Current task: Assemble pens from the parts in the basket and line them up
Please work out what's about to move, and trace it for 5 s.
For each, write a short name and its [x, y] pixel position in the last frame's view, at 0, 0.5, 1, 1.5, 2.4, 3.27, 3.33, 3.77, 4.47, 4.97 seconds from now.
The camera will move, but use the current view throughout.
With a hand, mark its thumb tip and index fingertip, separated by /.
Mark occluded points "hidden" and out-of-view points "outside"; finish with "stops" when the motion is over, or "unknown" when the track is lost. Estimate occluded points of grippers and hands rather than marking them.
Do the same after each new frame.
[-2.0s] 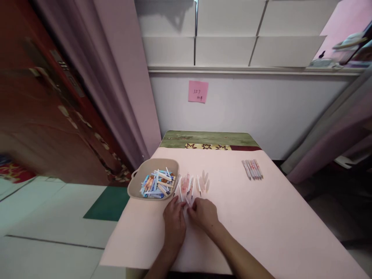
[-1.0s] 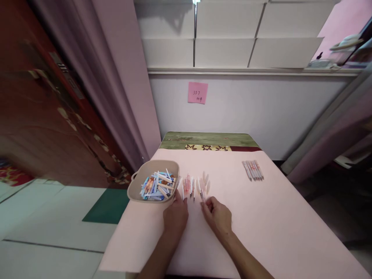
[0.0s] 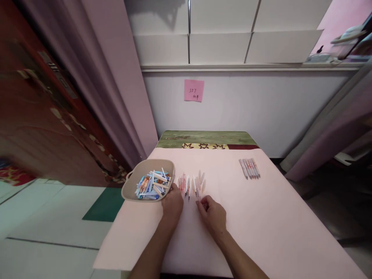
pink patterned pen barrel: [181, 184] [181, 184] [181, 184] [181, 184] [181, 184] [181, 184] [181, 184] [181, 190] [181, 198] [176, 199]
pink patterned pen barrel: [198, 195] [198, 194] [199, 194] [203, 193] [202, 192] [204, 189] [206, 190] [206, 189] stops
white pen refill with dark tip: hidden hidden hidden [185, 196] [185, 185] stops
white pen refill with dark tip: [175, 183] [176, 183] [177, 183] [179, 183] [180, 185] stops
left hand: [174, 193]/[174, 191] [175, 191]/[173, 189] [175, 193]/[175, 190] [181, 192]/[180, 189] [184, 198]/[182, 186] [179, 191]/[181, 180] [179, 190]/[180, 181] [192, 176]/[191, 176] [187, 203]/[186, 198] [183, 204]/[185, 207]
right hand: [200, 202]/[202, 206] [200, 202]/[202, 206] [201, 201]/[202, 206] [203, 198]/[206, 204] [203, 198]/[206, 205] [207, 193]/[207, 195] [207, 191]/[207, 195] [205, 192]/[207, 190] [208, 186]/[207, 189] [194, 196]/[199, 197]

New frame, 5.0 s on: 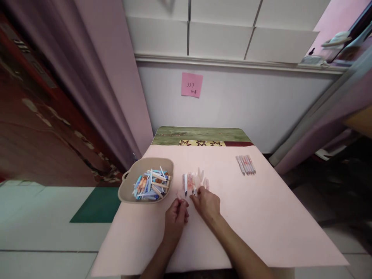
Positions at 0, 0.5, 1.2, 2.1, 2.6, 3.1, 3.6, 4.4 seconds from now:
white pen refill: [195, 184] [197, 190] [222, 187] [229, 184] [228, 186] [221, 184] [212, 185] [187, 198]
translucent pink pen grip: hidden hidden hidden hidden [200, 189] [199, 204] [200, 206] [188, 209]
pink patterned pen barrel: [180, 199] [190, 202] [198, 201] [199, 203] stops
left hand: [186, 203]/[187, 206] [191, 208]/[192, 204] [194, 202]/[196, 202] [204, 184]/[205, 184] [204, 190]/[202, 193] [199, 208]/[197, 205] [200, 212]/[199, 208] [188, 205]/[190, 202]
right hand: [195, 194]/[200, 195] [205, 200]/[205, 203] [229, 198]/[229, 203] [230, 190]/[229, 194] [231, 190]/[230, 190] [221, 188]/[219, 191] [212, 189]/[212, 192] [218, 190]/[215, 190]

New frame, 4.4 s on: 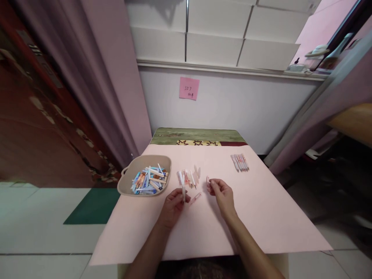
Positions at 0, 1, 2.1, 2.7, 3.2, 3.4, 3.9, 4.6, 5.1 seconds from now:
white pen refill: [184, 190] [187, 189] [185, 190] [184, 188] [184, 187] [183, 187] [183, 187] [183, 187] [198, 193]
translucent pink pen grip: [184, 199] [187, 198] [186, 199] [186, 197] [185, 196] [185, 195] [183, 195] [183, 196] [198, 208]
pink patterned pen barrel: [196, 176] [196, 176] [196, 176] hidden hidden hidden hidden [193, 178] [205, 167]
left hand: [184, 196]/[186, 193] [187, 197]/[188, 193] [186, 197]/[186, 194] [186, 195]/[186, 192] [186, 195]/[186, 191] [185, 194]/[184, 190] [183, 194]/[184, 190] [183, 194]/[184, 190] [199, 203]/[198, 200]
right hand: [212, 182]/[210, 182] [207, 185]/[211, 188] [208, 181]/[209, 184] [198, 168]/[198, 171] [198, 169]/[200, 174] [198, 181]/[199, 188] [198, 180]/[199, 186] [192, 181]/[193, 182] [205, 170]/[203, 172]

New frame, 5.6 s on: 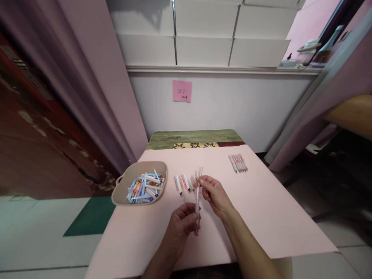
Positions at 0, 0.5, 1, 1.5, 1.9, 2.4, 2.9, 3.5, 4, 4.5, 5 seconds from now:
translucent pink pen grip: [197, 221] [199, 218] [203, 217] [201, 216] [201, 216] [200, 214] [199, 212] [200, 209] [198, 206] [228, 163] [231, 160]
pink patterned pen barrel: [200, 176] [199, 182] [203, 183] [203, 184] [201, 185] [199, 186] [198, 185] [198, 192] [197, 191] [226, 158] [229, 155]
left hand: [199, 214]/[198, 211] [200, 213]/[201, 208] [204, 213]/[204, 208] [203, 214]/[203, 210] [203, 213]/[203, 209] [202, 212]/[202, 208] [202, 211]/[202, 205] [202, 208]/[200, 206] [200, 204]/[198, 203] [176, 203]/[175, 200] [176, 203]/[176, 201]
right hand: [200, 179]/[198, 182] [200, 190]/[193, 188] [200, 193]/[196, 195] [201, 194]/[193, 192] [201, 194]/[193, 193] [202, 191]/[193, 194] [198, 191]/[194, 196] [197, 193]/[193, 198] [196, 196]/[198, 198] [231, 164]/[232, 165] [233, 161]/[235, 162]

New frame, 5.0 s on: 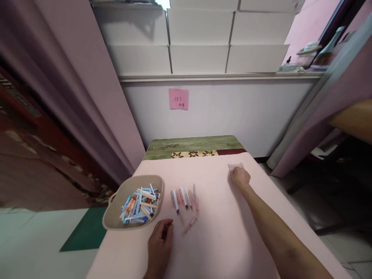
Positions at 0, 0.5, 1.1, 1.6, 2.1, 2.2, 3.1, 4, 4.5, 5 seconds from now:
white pen refill: [189, 199] [189, 199] [189, 199] [188, 207] [187, 217] [185, 221] [214, 224] [207, 191] [197, 200] [170, 207]
translucent pink pen grip: [232, 172] [234, 179] stops
translucent pink pen grip: [182, 220] [182, 220] hidden hidden hidden hidden [185, 216] [189, 212] [190, 215] [172, 219]
left hand: [172, 225]/[173, 223] [173, 223]/[172, 220] [182, 213]/[181, 214] [181, 216]/[180, 218] [189, 224]/[191, 228] [189, 230]/[190, 236] [184, 213]/[181, 218] [190, 216]/[194, 216] [192, 220]/[195, 218] [172, 213]/[173, 210]
right hand: [234, 172]/[236, 173] [206, 199]/[207, 204] [198, 207]/[196, 209] unknown

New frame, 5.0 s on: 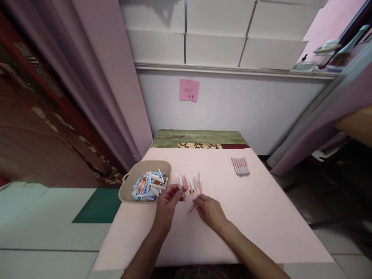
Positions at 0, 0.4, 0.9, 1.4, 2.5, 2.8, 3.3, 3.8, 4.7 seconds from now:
white pen refill: [180, 186] [176, 188] [190, 195] [190, 192] [201, 206] [202, 207] hidden hidden hidden
translucent pink pen grip: [183, 195] [179, 199] [191, 205] [191, 202] [198, 216] [200, 223] [205, 225] [208, 227] [232, 224]
pink patterned pen barrel: [193, 207] [200, 195] [209, 188] hidden [204, 194] [203, 194] [206, 196] [209, 197] [230, 190]
left hand: [183, 190]/[183, 189] [179, 193]/[178, 187] [193, 200]/[191, 197] [193, 202]/[192, 198] [199, 214]/[199, 210] [203, 215]/[204, 214] [208, 217]/[207, 214] [211, 218]/[210, 216] [238, 216]/[230, 213]
right hand: [199, 205]/[194, 206] [203, 199]/[203, 199] [210, 190]/[211, 188] unknown

